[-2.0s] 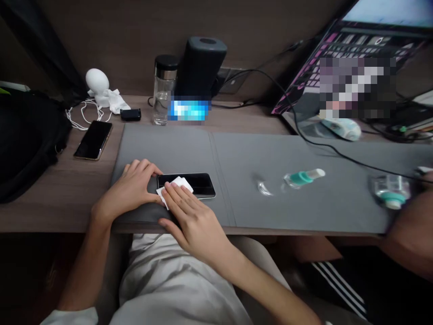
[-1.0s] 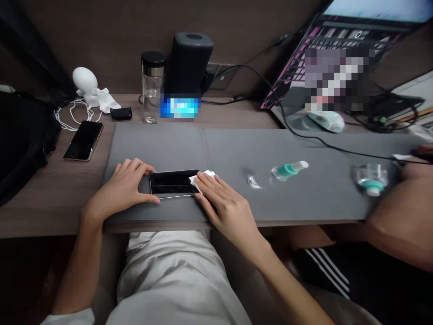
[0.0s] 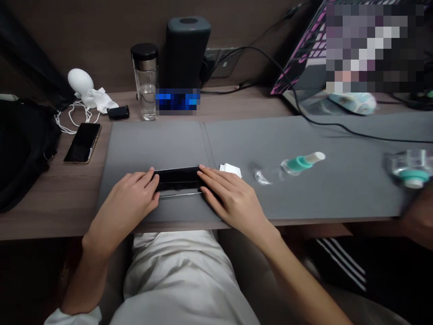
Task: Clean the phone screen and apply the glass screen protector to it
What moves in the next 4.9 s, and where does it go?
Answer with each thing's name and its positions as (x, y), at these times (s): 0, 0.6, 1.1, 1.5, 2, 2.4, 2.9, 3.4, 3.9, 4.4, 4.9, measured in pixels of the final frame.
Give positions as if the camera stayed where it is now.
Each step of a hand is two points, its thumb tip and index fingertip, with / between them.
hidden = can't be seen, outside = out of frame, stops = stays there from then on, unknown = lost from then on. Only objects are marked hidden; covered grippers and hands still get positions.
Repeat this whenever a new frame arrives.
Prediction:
left hand: (155, 192)/(159, 179) (154, 194)/(160, 181) (153, 193)/(159, 180) (152, 192)/(159, 178) (152, 191)/(158, 178) (158, 194)/(157, 175) (158, 195)/(158, 177) (157, 195)/(159, 176) (157, 194)/(161, 170) (158, 195)/(160, 171) (157, 195)/(160, 166)
right hand: (205, 188)/(194, 173) (205, 189)/(194, 170) (205, 189)/(195, 171) (200, 190)/(195, 171) (200, 188)/(198, 171) (201, 189)/(199, 167) (198, 189)/(199, 163) (197, 190)/(197, 164) (197, 191)/(197, 163) (197, 191)/(199, 162) (198, 192)/(200, 171)

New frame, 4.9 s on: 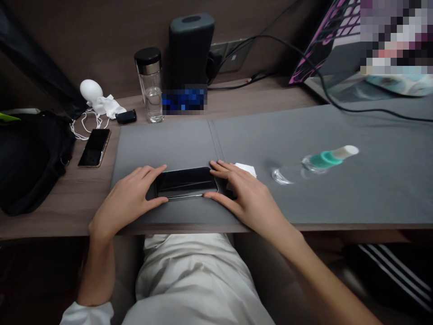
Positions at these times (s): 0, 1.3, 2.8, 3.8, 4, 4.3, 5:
folded white cleaning wipe: (246, 170) (246, 170) (246, 170) (202, 190) (154, 185) (161, 182) (159, 174)
left hand: (165, 197)/(167, 167) (166, 197)/(166, 169) (168, 197)/(168, 173) (167, 200)/(166, 178) (166, 198)/(166, 177) (166, 196)/(165, 176) (161, 194)/(162, 164)
right hand: (207, 194)/(208, 172) (212, 192)/(215, 179) (220, 186)/(211, 182) (210, 189)/(206, 188) (166, 200)/(157, 195) (164, 211)/(157, 190) (154, 204)/(155, 181)

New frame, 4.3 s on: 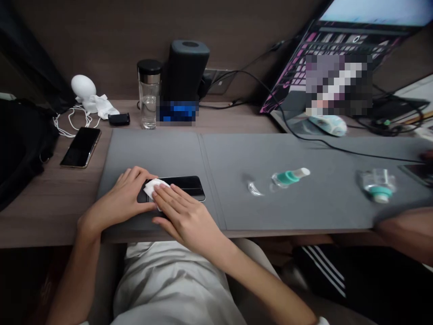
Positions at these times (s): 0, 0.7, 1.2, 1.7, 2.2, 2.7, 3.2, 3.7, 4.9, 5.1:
folded white cleaning wipe: (155, 189) (153, 180) (165, 187) (190, 184) (198, 189) (200, 193) (194, 185) (182, 183) (181, 185) (215, 170)
left hand: (157, 203)/(157, 183) (152, 201)/(155, 170) (159, 206)/(158, 175) (162, 207)/(160, 179) (162, 207)/(161, 179) (162, 208)/(161, 180) (164, 207)/(161, 179) (164, 207)/(160, 179) (159, 205)/(160, 176) (159, 197)/(161, 180)
right hand: (155, 219)/(149, 196) (147, 210)/(148, 187) (169, 206)/(160, 192) (192, 203)/(184, 188) (197, 208)/(193, 191) (195, 219)/(191, 195) (183, 211)/(186, 187) (167, 215)/(177, 187) (205, 202)/(182, 191) (231, 189)/(210, 172)

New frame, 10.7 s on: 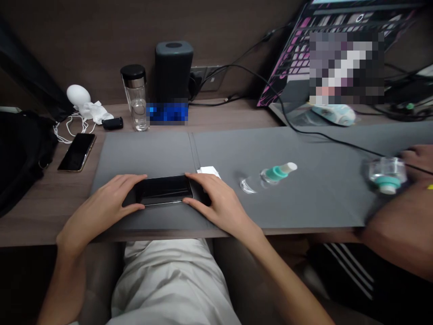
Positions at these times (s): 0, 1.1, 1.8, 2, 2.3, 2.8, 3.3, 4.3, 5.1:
left hand: (144, 202)/(146, 177) (144, 203)/(151, 188) (144, 203)/(152, 189) (144, 204)/(152, 189) (144, 204)/(150, 182) (143, 207)/(149, 176) (142, 207)/(148, 175) (151, 208)/(148, 181) (153, 207)/(153, 180)
right hand: (185, 197)/(185, 175) (197, 188)/(188, 182) (201, 190)/(186, 187) (197, 192)/(186, 190) (196, 192)/(188, 190) (198, 194)/(189, 192) (198, 193)/(188, 192) (205, 191)/(191, 186) (216, 184)/(211, 184)

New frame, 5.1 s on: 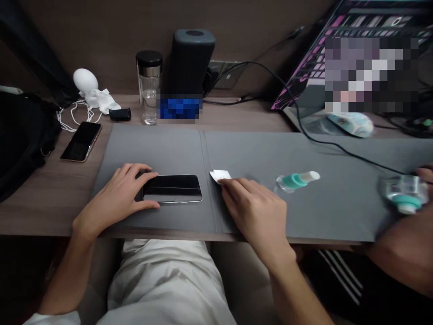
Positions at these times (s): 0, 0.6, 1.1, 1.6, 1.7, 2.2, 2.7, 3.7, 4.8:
folded white cleaning wipe: (220, 176) (141, 189) (155, 186) (224, 166) (221, 169) (233, 176) stops
right hand: (228, 185)/(222, 185) (151, 203)/(139, 199) (168, 198)/(155, 194) (238, 183)/(223, 172) (235, 184)/(219, 170) (196, 197)/(193, 171) (196, 198)/(191, 171) (198, 198)/(196, 169) (193, 201)/(194, 175)

